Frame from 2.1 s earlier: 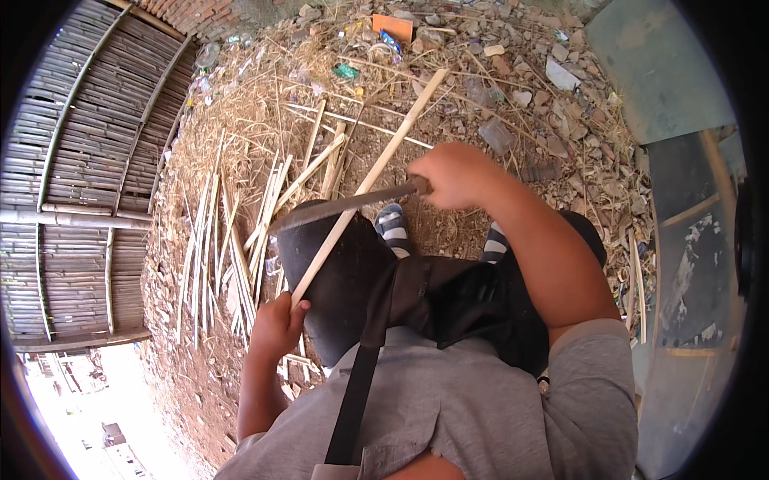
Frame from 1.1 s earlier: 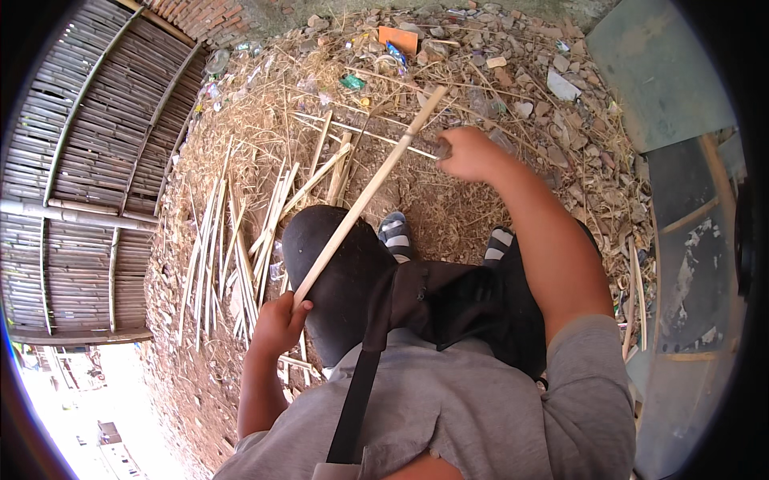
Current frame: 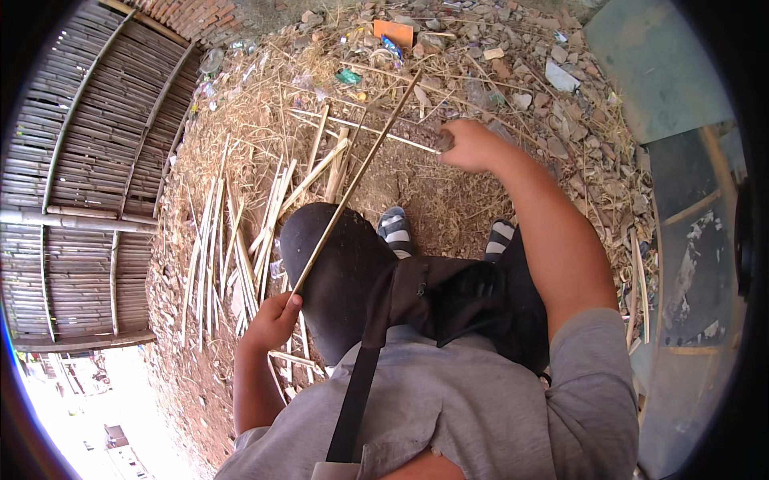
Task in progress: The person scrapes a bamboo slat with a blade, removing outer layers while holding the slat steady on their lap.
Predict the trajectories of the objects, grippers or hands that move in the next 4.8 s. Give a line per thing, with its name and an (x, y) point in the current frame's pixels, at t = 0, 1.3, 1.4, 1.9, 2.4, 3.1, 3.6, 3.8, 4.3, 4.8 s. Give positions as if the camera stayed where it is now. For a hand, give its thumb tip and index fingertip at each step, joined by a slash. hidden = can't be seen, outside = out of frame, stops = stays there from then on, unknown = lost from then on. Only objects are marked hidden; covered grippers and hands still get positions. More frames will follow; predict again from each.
long pale bamboo slat: (356, 184) (363, 199) (366, 199) (366, 197) (365, 191) (358, 188) (360, 191) (362, 190) (360, 194) (353, 189)
machete with wooden handle: (390, 118) (359, 190) (365, 193) (383, 132) (352, 194) (369, 150) (353, 192) (377, 134) (353, 185) (375, 162)
right hand: (442, 160)/(442, 145) (434, 190)/(428, 181) (432, 193)/(428, 183) (439, 172)/(434, 167) (422, 192)/(418, 187) (429, 175)/(426, 165) (426, 186)/(425, 175) (429, 172)/(431, 165) (422, 187)/(422, 174) (424, 188)/(427, 173)

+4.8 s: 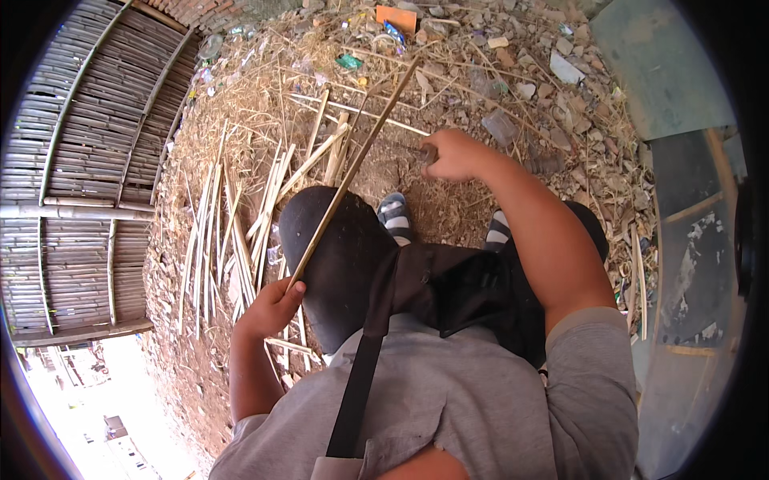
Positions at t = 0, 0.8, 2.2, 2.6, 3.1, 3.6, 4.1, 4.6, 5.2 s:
long pale bamboo slat: (352, 174) (363, 181) (367, 183) (362, 181) (367, 186) (368, 181) (366, 179) (369, 174) (361, 169)
machete with wooden handle: (375, 146) (387, 127) (359, 165) (347, 197) (387, 134) (382, 116) (346, 178) (370, 156) (388, 106)
right hand: (425, 174)/(428, 158) (439, 161)/(443, 149) (432, 173)/(433, 156) (422, 184)/(419, 167) (437, 169)/(436, 160) (439, 157)/(439, 146) (425, 171)/(424, 163) (435, 167)/(431, 155) (438, 143)/(438, 134)

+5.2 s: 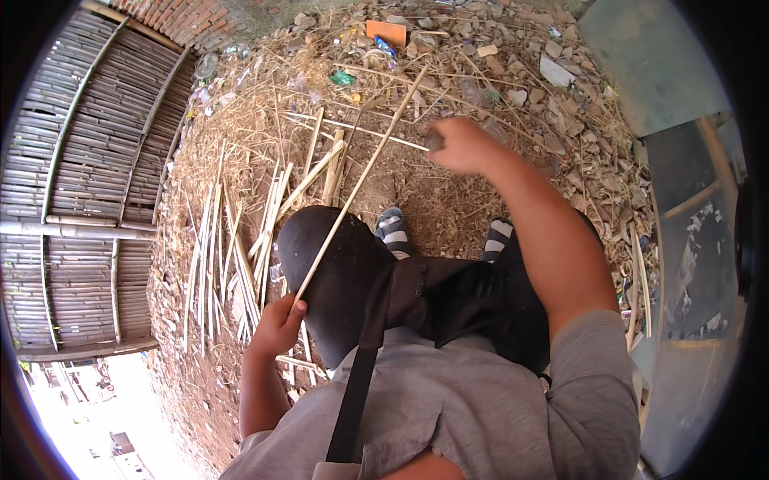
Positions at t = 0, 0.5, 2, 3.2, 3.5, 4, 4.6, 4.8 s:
machete with wooden handle: (382, 122) (351, 206) (361, 156) (410, 84) (408, 106) (366, 155) (382, 143) (361, 192)
right hand: (432, 157)/(432, 149) (428, 189)/(422, 174) (427, 178)/(419, 171) (455, 139)/(453, 134) (448, 156)/(447, 146) (438, 168)/(439, 157) (443, 172)/(443, 162) (426, 192)/(426, 177)

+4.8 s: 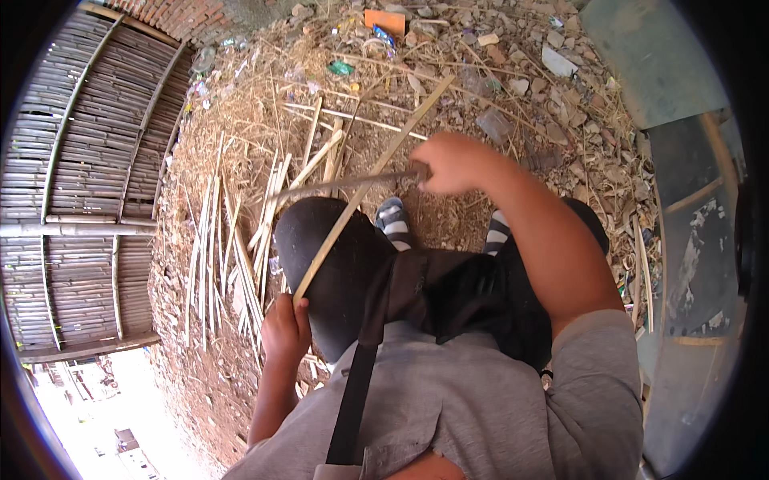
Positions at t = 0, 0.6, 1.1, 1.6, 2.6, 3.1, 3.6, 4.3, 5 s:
long pale bamboo slat: (364, 187) (355, 183) (355, 183) (349, 181) (351, 173) stops
machete with wooden handle: (358, 181) (360, 136) (344, 183) (395, 99) (356, 156) (417, 70) (375, 102) (390, 96) (338, 186)
left hand: (302, 298)/(293, 307) (301, 296)/(292, 307) (299, 294)/(291, 306) (296, 290)/(290, 306) (292, 291)/(294, 310) stops
right hand: (426, 180)/(425, 165) (431, 162)/(428, 155) (428, 171)/(422, 163) (444, 144)/(437, 140) (435, 150)/(431, 140) (455, 123)/(455, 114) (434, 143)/(432, 137) (439, 133)/(438, 125) (418, 168)/(413, 159)

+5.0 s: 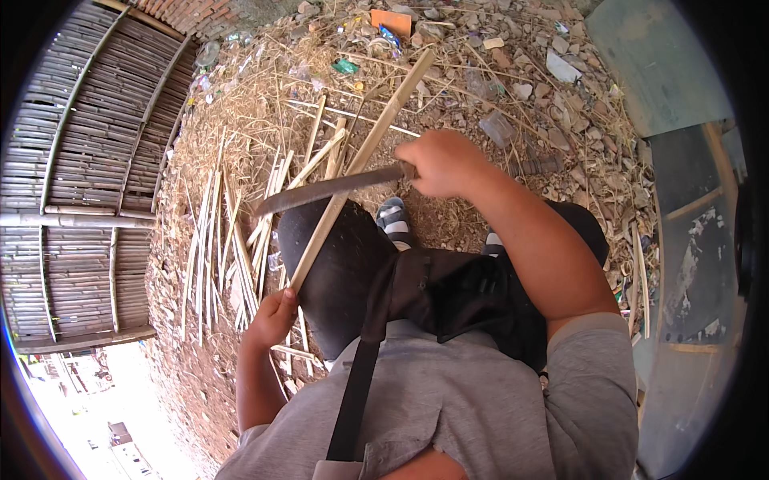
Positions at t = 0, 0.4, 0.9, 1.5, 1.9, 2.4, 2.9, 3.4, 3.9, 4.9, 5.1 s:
long pale bamboo slat: (354, 172) (353, 164) (354, 174) (382, 166) (385, 162) (393, 156) (373, 163) (370, 171) (372, 168) (371, 160) (371, 162)
machete with wooden handle: (345, 184) (350, 174) (385, 118) (418, 40) (408, 44) (453, 38) (363, 174) (347, 183) (390, 137) (356, 171) (391, 114)
left hand: (291, 288)/(295, 314) (291, 284)/(294, 312) (291, 285)/(293, 313) (304, 287)/(305, 310) (311, 276)/(301, 292) (302, 277)/(290, 279) (311, 280)/(302, 295) (307, 280)/(300, 294) (308, 279)/(303, 294) (301, 287)/(303, 310) (299, 285)/(303, 309)
right hand: (426, 169)/(421, 160) (429, 160)/(424, 150) (442, 144)/(443, 137) (435, 114)/(446, 121) (428, 131)/(430, 130) (442, 104)/(441, 102) (423, 191)/(421, 179) (415, 195)/(415, 176) (434, 180)/(436, 165) (424, 181)/(427, 164) (438, 163)/(446, 151)

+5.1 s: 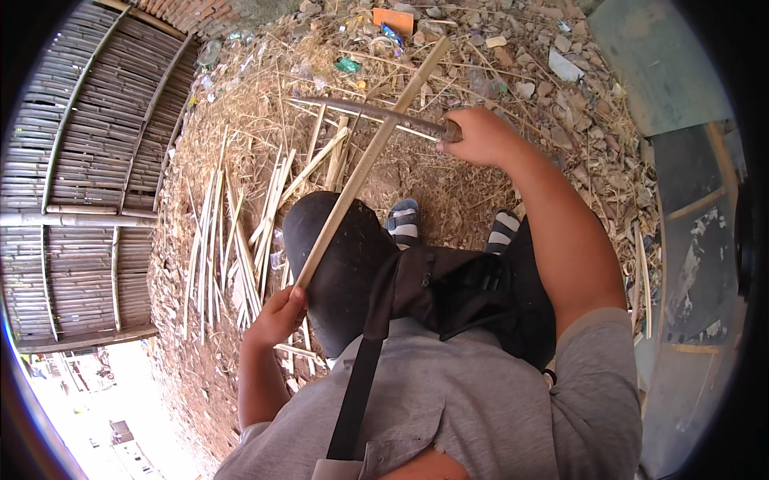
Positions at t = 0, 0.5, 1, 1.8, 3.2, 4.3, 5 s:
machete with wooden handle: (384, 114) (374, 117) (352, 185) (372, 154) (372, 167) (353, 184) (394, 123)
left hand: (299, 287)/(303, 311) (299, 289)/(305, 312) (299, 286)/(290, 297) (305, 282)/(302, 298) stops
right hand: (434, 161)/(440, 149) (431, 153)/(440, 140) (424, 184)/(424, 169) (427, 181)/(423, 167) (430, 180)/(428, 167) (432, 181)/(426, 166) (440, 154)/(438, 141)

